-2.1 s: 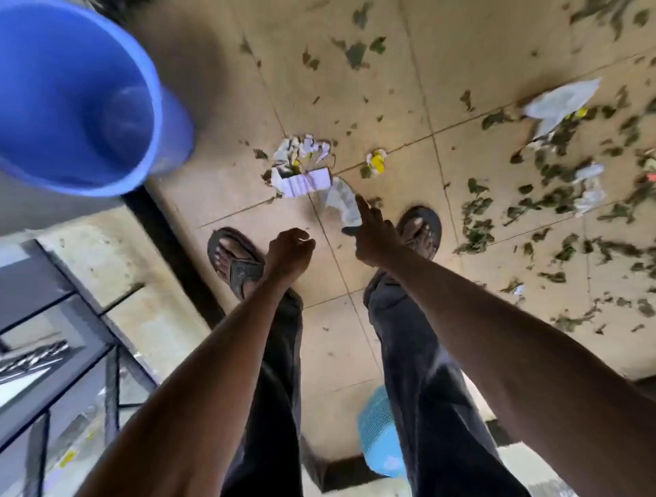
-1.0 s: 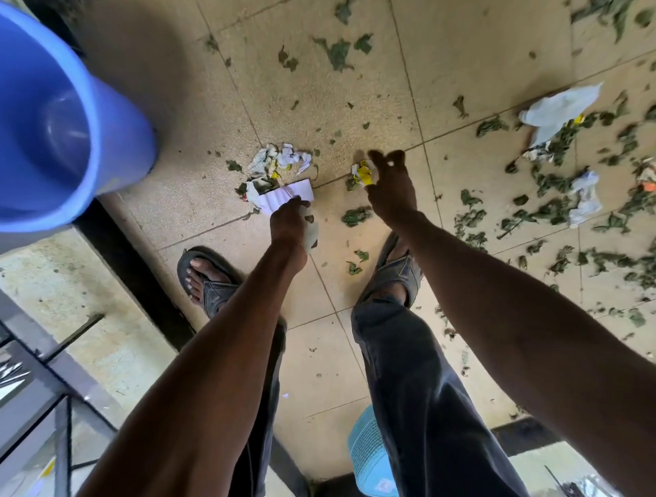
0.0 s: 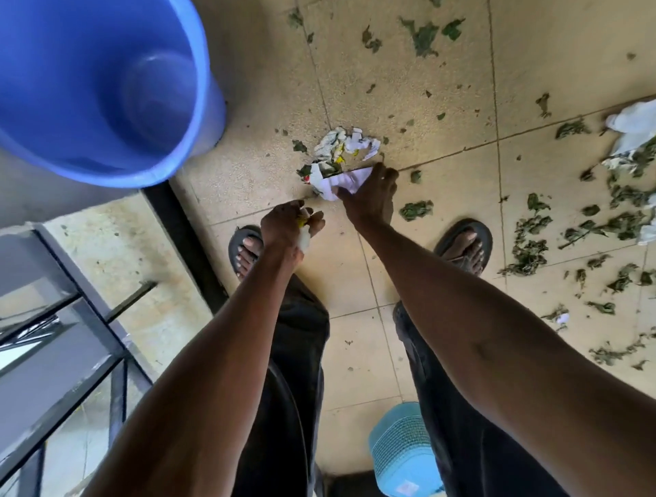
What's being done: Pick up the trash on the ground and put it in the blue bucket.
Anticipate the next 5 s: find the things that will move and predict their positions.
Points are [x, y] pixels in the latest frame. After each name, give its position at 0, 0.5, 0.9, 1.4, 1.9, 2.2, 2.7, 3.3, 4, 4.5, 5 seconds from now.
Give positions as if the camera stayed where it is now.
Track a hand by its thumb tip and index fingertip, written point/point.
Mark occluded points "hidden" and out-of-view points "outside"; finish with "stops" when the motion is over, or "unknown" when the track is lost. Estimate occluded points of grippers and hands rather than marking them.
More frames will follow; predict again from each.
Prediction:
white tissue piece: [303, 239] [328, 255] [313, 242] [308, 246] [317, 242] [335, 234] [296, 215] [301, 234] [279, 257] [283, 275] [8, 147]
yellow and white crumpled wrapper: [301, 221] [328, 242] [315, 237] [302, 232] [311, 228] [328, 220] [283, 208] [290, 225] [269, 250] [261, 265] outside
folded lilac paper: [346, 182] [351, 209] [313, 198] [296, 195] [298, 194] [318, 186] [272, 184] [278, 203] [258, 229] [229, 226] outside
crumpled lilac-white paper scrap: [362, 143] [362, 143] [362, 143] [362, 143] [364, 147] [344, 192] hidden hidden hidden hidden hidden
crumpled white and yellow printed paper: [330, 147] [330, 147] [330, 147] [330, 147] [330, 147] [330, 147] [335, 144] [371, 161] [330, 175] [324, 185] outside
torn white paper scrap: [317, 178] [317, 178] [317, 178] [317, 178] [317, 178] [317, 178] [317, 178] [317, 178] [315, 202] [292, 184] hidden
small red and white wrapper: hidden [349, 179] [349, 179] [356, 181] [355, 160] hidden hidden hidden hidden hidden hidden
left hand: [292, 208]/[302, 205] [328, 189]/[339, 215] [312, 207]/[314, 205] [294, 203]/[299, 215] [324, 204]/[319, 206] [342, 195]/[341, 188] [293, 187]/[284, 178] [300, 205]/[292, 197] [280, 228]/[270, 225] [273, 216]/[252, 219] outside
right hand: [340, 189]/[376, 172] [356, 214]/[369, 206] [365, 191]/[365, 194] [376, 186]/[368, 177] [374, 160]/[367, 156] [348, 211]/[336, 201] [358, 158]/[343, 136] [386, 167]/[382, 160] [342, 186]/[333, 177] [316, 210]/[331, 193] outside

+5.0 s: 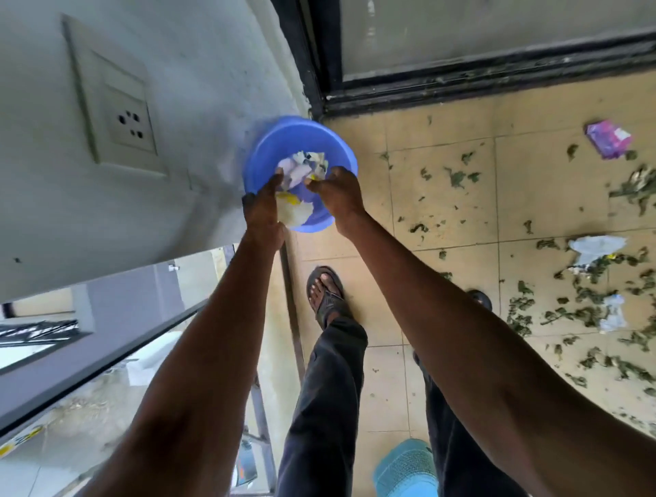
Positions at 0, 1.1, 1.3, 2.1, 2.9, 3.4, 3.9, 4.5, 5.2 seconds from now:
folded lilac paper: [293, 173] [377, 236] hidden hidden hidden hidden hidden hidden hidden
small lilac paper scrap: [545, 383] [545, 383] [545, 383] [545, 383] [581, 387] [609, 391] hidden hidden hidden
twisted white paper: [613, 313] [613, 313] [613, 313] [613, 313] [613, 313] [613, 313] [613, 313] [632, 316] [623, 233]
left hand: [287, 174]/[284, 178] [461, 334]/[469, 342] [542, 410]/[543, 418] [644, 440]/[651, 452] [555, 376]/[557, 380] [607, 375]/[598, 375] [642, 319]/outside [620, 313]/[628, 314] [636, 233]/[644, 237]
right hand: [308, 185]/[322, 181] [494, 369]/[485, 361] [568, 442]/[565, 434] [621, 490]/[628, 493] [552, 391]/[553, 388] [613, 398]/[611, 394] [655, 357]/outside [646, 323]/[635, 320] [606, 269]/[600, 252]

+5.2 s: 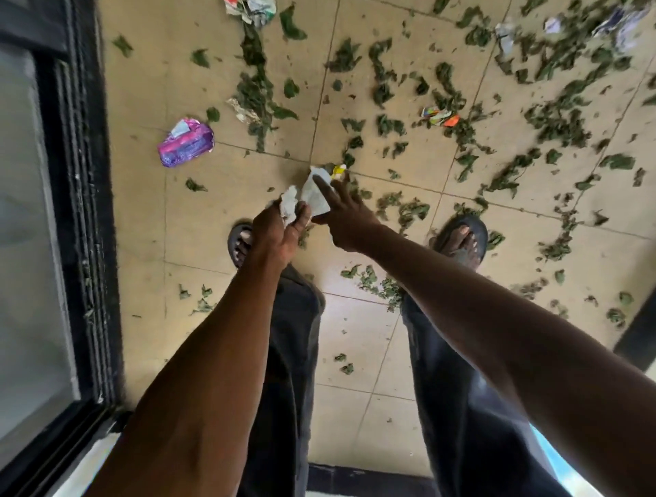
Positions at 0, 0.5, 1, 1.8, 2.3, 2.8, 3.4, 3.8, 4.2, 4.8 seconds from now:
large white tissue: [317, 192] [306, 229] [302, 219] [312, 238] [318, 247] [338, 238] [391, 194] [394, 188] [394, 195] [264, 210]
small yellow wrapper: [338, 171] [338, 171] [345, 176] [307, 213] [316, 225] hidden hidden hidden hidden hidden
small crumpled white paper: [345, 214] [345, 214] [345, 214] [345, 214] [355, 216] [366, 201] [396, 173] [396, 172] [399, 180] hidden
orange and white wrapper: [441, 118] [441, 118] [441, 118] [441, 118] [441, 118] [441, 118] [441, 118] [430, 114] [457, 135] [249, 186]
left hand: [288, 199]/[293, 195] [295, 198]/[314, 214] [297, 207]/[303, 206] [310, 221]/[316, 223] [326, 234]/[325, 227] [331, 200]/[334, 219] [399, 164]/[406, 171] [406, 154]/[402, 164] [402, 171]/[405, 164] [230, 161]/[245, 176]
right hand: [333, 225]/[314, 216] [305, 232]/[308, 223] [344, 190]/[349, 185] [356, 219]/[364, 221] [360, 226]/[358, 233] [366, 226]/[364, 223] [425, 172]/[413, 169] [451, 125]/[442, 97] [464, 126]/[459, 128] [259, 168]/[250, 152]

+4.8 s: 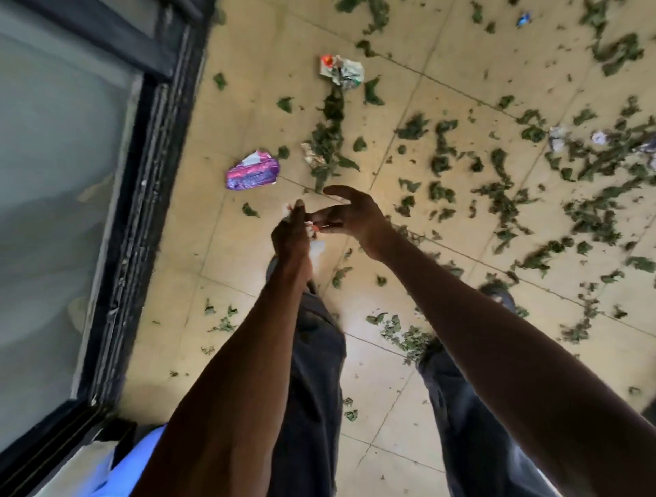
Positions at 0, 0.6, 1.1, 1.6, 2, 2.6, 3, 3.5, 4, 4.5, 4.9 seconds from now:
large white tissue: [316, 249] [234, 230] [260, 230] [247, 232] [268, 155] [310, 101] [305, 97] [439, 191] [594, 172] outside [597, 128]
orange and white wrapper: [311, 226] [233, 212] [260, 210] [247, 214] hidden hidden hidden hidden hidden hidden hidden
purple and pink plastic packet: [252, 171] [247, 184] [290, 177] [271, 193] [280, 129] [314, 73] [326, 57] [489, 129] [635, 101] outside [608, 112]
beige foil wrapper: [312, 156] [312, 156] [305, 153] [276, 160] hidden hidden hidden hidden hidden hidden hidden
crumpled newspaper with orange patch: [341, 71] [341, 71] [341, 71] [341, 71] [341, 71] [332, 69] [379, 53] [500, 90] [602, 88] outside hidden
left hand: [301, 203]/[312, 219] [221, 192]/[226, 202] [252, 191]/[255, 200] [244, 193]/[240, 196] [268, 77]/[279, 105] [315, 79]/[310, 70] [317, 61]/[317, 48] [503, 145]/[506, 91] outside/[600, 95] outside [637, 108]/[615, 128]
right hand: [330, 215]/[323, 200] [261, 179]/[252, 171] [295, 168]/[297, 170] [280, 186]/[270, 180] [279, 132]/[275, 122] [337, 87]/[337, 71] [394, 70]/[390, 53] [514, 154]/[510, 128] outside outside [623, 160]/[614, 155]

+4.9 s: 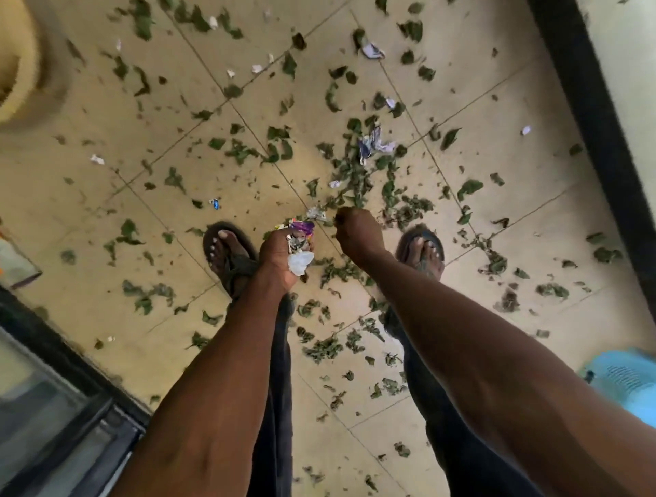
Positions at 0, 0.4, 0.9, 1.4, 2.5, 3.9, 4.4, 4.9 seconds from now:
large white tissue: [300, 262] [281, 246] [287, 232] [297, 222] [313, 209] [345, 177] [417, 178] [454, 177]
purple and pink plastic packet: [301, 226] [285, 212] [290, 197] [302, 187] [319, 174] [351, 140] [431, 140] [472, 142]
small white paper scrap: [391, 102] [391, 102] [391, 102] [391, 102] [391, 102] [368, 127] hidden hidden
left hand: [303, 229]/[313, 235] [285, 221]/[284, 221] [291, 206]/[286, 207] [301, 198]/[291, 202] [319, 181]/[321, 182] [356, 149]/[351, 152] [423, 152]/[427, 155] [466, 151]/[471, 149]
right hand: [345, 228]/[340, 226] [316, 215]/[315, 207] [330, 179]/[338, 182] [338, 188]/[341, 197] [381, 150]/[378, 153] [372, 130]/[378, 124] [485, 145]/[480, 152] [523, 131]/[524, 127]

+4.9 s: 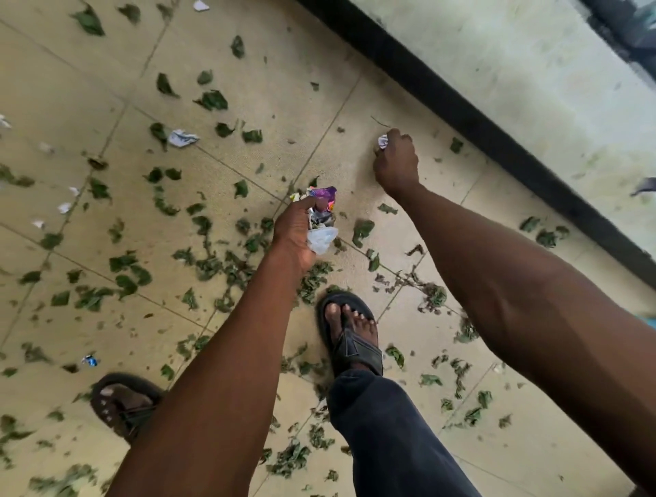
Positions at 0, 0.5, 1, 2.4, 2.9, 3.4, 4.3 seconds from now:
large white tissue: [322, 240] [209, 214] [137, 250] [139, 86] [126, 137] [66, 216] [15, 305]
purple and pink plastic packet: [323, 195] [193, 168] [113, 205] [113, 31] [101, 86] [33, 175] outside
small triangular white paper scrap: [201, 6] [201, 6] [201, 6] hidden [208, 27] hidden hidden
left hand: [323, 205]/[325, 203] [204, 178]/[204, 182] [124, 212]/[126, 217] [126, 47]/[123, 42] [116, 102]/[104, 103] [43, 183]/[46, 179] outside
right hand: [385, 152]/[388, 143] [216, 120]/[246, 148] [185, 153]/[192, 147] [188, 4]/outside [190, 13]/[211, 8] [126, 123]/[117, 127] [46, 213]/[64, 214]

